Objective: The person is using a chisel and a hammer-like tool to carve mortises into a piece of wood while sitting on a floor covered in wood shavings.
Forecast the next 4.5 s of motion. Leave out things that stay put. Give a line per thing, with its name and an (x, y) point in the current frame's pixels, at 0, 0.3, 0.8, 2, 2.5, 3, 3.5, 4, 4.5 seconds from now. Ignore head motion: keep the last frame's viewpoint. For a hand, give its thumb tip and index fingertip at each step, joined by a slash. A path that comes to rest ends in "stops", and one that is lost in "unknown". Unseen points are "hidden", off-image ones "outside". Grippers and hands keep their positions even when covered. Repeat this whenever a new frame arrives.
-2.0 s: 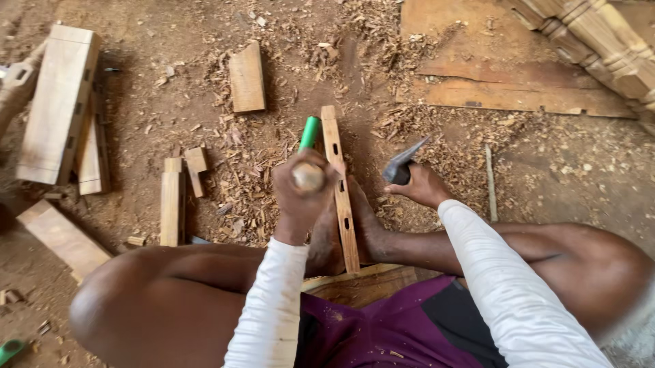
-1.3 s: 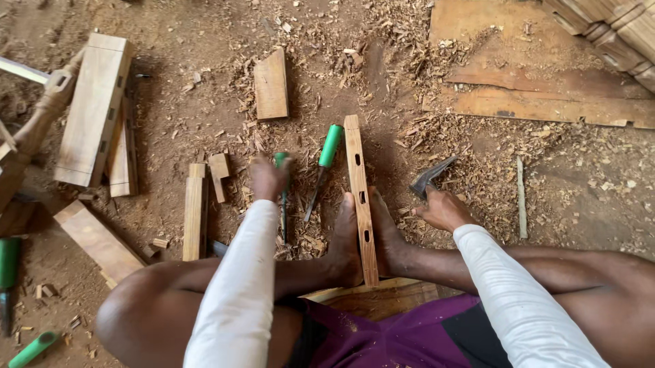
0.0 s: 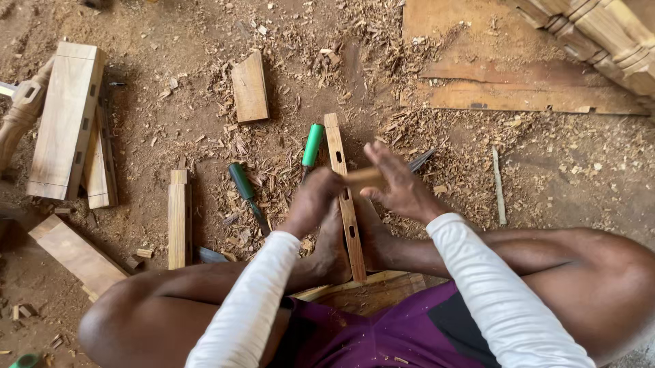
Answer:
small notched wooden block: (358, 178) (349, 209) (347, 220) (332, 210) (327, 177) (277, 161) (262, 163) (315, 187) (328, 197)
left hand: (339, 181)/(341, 182) (343, 219)/(341, 200) (340, 230)/(337, 217) (336, 220)/(330, 204) (353, 218)/(330, 186) (287, 183)/(276, 173) (276, 180)/(263, 172) (315, 201)/(315, 189) (327, 208)/(323, 197)
right hand: (366, 193)/(372, 144) (359, 215)/(352, 196) (355, 229)/(351, 213) (352, 220)/(348, 206) (350, 189)/(350, 180) (358, 198)/(358, 182) (338, 211)/(345, 169) (352, 191)/(354, 162) (357, 202)/(351, 190)

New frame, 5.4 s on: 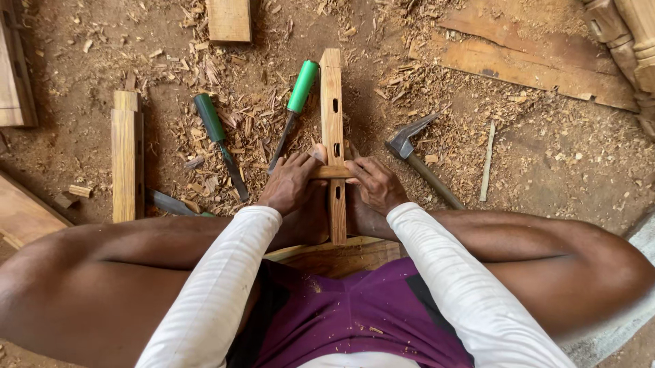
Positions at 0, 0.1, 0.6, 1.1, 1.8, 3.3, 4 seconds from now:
dark green-handled chisel: (220, 143) (220, 143) (220, 143) (220, 143) (220, 143) (214, 146) (207, 148)
adze hammer with wooden handle: (406, 142) (406, 142) (406, 142) (406, 142) (412, 145) (548, 149) (547, 142)
small notched wooden block: (331, 172) (330, 169) (328, 145) (336, 153) (245, 98) stops
left hand: (324, 179)/(317, 159) (323, 179)/(316, 161) (321, 150)/(315, 143) (313, 161)/(320, 137) (234, 111)/(205, 96) (218, 151)/(198, 140) (230, 134)/(227, 134)
right hand: (357, 176)/(348, 166) (360, 172)/(347, 162) (354, 144)/(341, 137) (360, 152)/(349, 149) (406, 169)/(422, 158) (461, 126)/(464, 119) (471, 120)/(475, 118)

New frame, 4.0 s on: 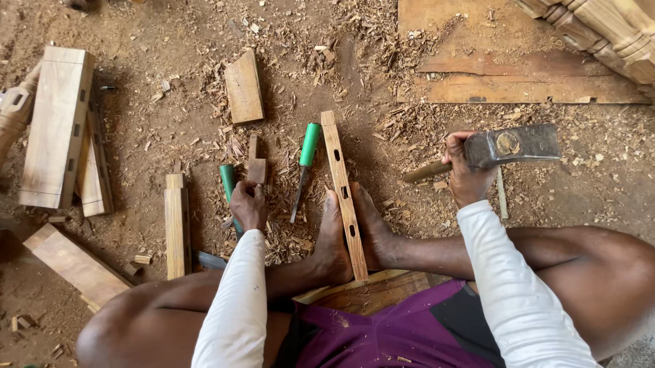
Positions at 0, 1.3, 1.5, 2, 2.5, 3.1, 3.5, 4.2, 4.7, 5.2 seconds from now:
bright green-handled chisel: (305, 169) (304, 163) (300, 158) (325, 155) (357, 153) (340, 168) (338, 168) (335, 170) (331, 168) (344, 170)
adze hammer with wooden handle: (504, 146) (497, 146) (489, 136) (481, 134) (485, 132) (488, 134) (485, 135) (485, 134) (481, 134) (489, 107)
left hand: (256, 188)/(254, 187) (301, 175)/(297, 165) (303, 173)/(303, 169) (349, 148)/(341, 145) (383, 152)/(370, 129) (365, 157)/(352, 161) (362, 155)/(348, 160) (361, 160)/(347, 163) (355, 159)/(344, 164) (371, 166)/(359, 166)
right hand: (450, 139)/(455, 136) (438, 140)/(442, 137) (429, 136)/(434, 132) (419, 137)/(425, 133) (424, 136)/(427, 133) (426, 137)/(432, 133) (424, 138)/(432, 132) (425, 137)/(432, 133) (418, 140)/(430, 127) (407, 171)/(423, 81)

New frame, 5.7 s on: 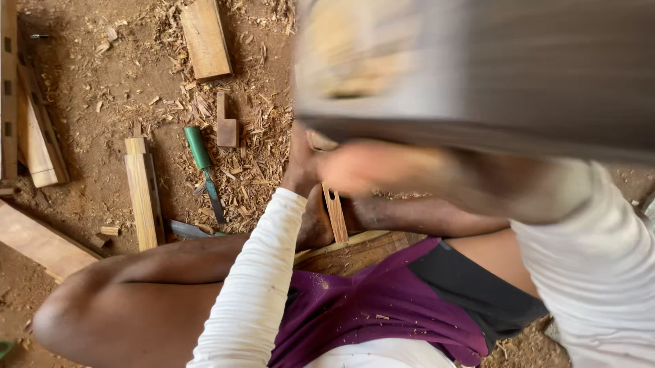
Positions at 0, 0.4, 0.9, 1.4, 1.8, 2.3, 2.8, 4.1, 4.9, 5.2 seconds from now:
bright green-handled chisel: (322, 142) (330, 147) (340, 152) (323, 121) (304, 137) (308, 139) (319, 165) (318, 96) (311, 99) (312, 103)
adze hammer with wooden handle: (471, 77) (398, 128) (457, 146) (455, 151) (464, 150) (466, 153) (468, 210) (447, 139) (447, 121) (448, 125)
left hand: (351, 161)/(333, 115) (359, 144)/(357, 143) (364, 155)/(355, 132) (336, 121)/(328, 102) (324, 119)/(314, 112) (329, 120)/(321, 120) (338, 158)/(327, 142) (336, 54)/(327, 54) (289, 24)/(306, 52) (333, 81)/(323, 81)
right hand: (340, 193)/(349, 162) (341, 171)/(342, 140) (399, 156)/(414, 113) (399, 150)/(414, 118) (405, 149)/(417, 118) (407, 151)/(421, 120) (376, 224)/(390, 116) (397, 133)/(413, 97) (400, 119)/(405, 92) (405, 117)/(408, 93)

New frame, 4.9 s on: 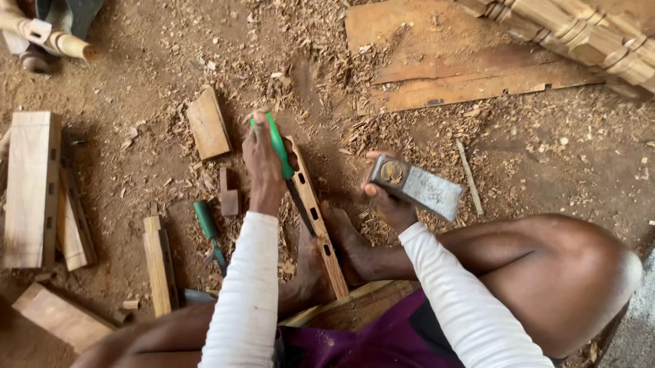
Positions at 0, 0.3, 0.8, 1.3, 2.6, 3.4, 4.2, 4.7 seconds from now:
bright green-handled chisel: (287, 176) (279, 187) (287, 203) (300, 218) (292, 172) (279, 206) (291, 200) (289, 200)
adze hammer with wooden handle: (409, 183) (411, 186) (406, 199) (379, 245) (409, 192) (391, 211) (385, 214) (311, 213)
left hand: (255, 121)/(278, 136) (295, 166)/(287, 166) (310, 188)/(301, 190) (322, 211)/(317, 200) (262, 115)/(283, 128) (299, 184)/(286, 184) (308, 178)/(299, 182) (317, 207)/(310, 200)
right hand: (363, 188)/(367, 160) (367, 187)/(371, 160) (358, 200)/(365, 172) (315, 260)/(320, 185) (369, 192)/(371, 164) (344, 220)/(350, 185) (340, 223)/(346, 183) (272, 252)/(279, 226)

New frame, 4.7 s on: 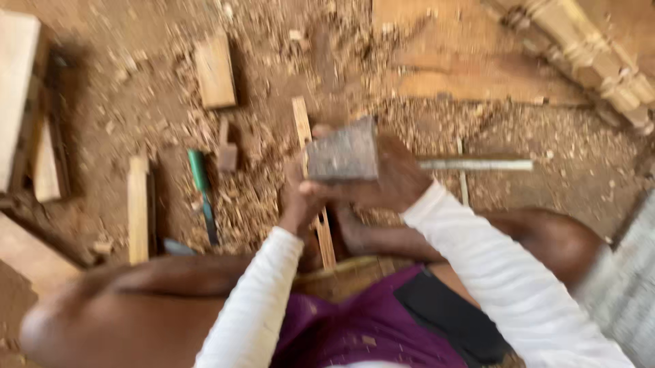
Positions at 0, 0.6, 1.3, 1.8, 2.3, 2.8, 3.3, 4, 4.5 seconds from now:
bright green-handled chisel: (305, 155) (299, 156) (313, 168) (320, 168) (320, 148) (318, 132) (317, 118) (258, 149) (263, 181)
adze hammer with wooden handle: (348, 155) (390, 173) (428, 174) (422, 178) (413, 183) (356, 152) (420, 167) (427, 161) (440, 164)
left hand: (338, 162)/(330, 156) (319, 149)/(316, 147) (342, 159)/(333, 157) (354, 159)/(344, 159) (344, 133)/(333, 133) (331, 168)/(323, 150) (334, 99)/(325, 94) (277, 109)/(274, 109) (211, 169)/(187, 167)
right hand: (307, 185)/(310, 167) (339, 192)/(349, 158) (383, 174)/(390, 150) (371, 182)/(381, 152) (366, 190)/(378, 156) (324, 189)/(322, 153) (378, 166)/(388, 139) (393, 159)/(390, 140) (411, 163)/(405, 140)

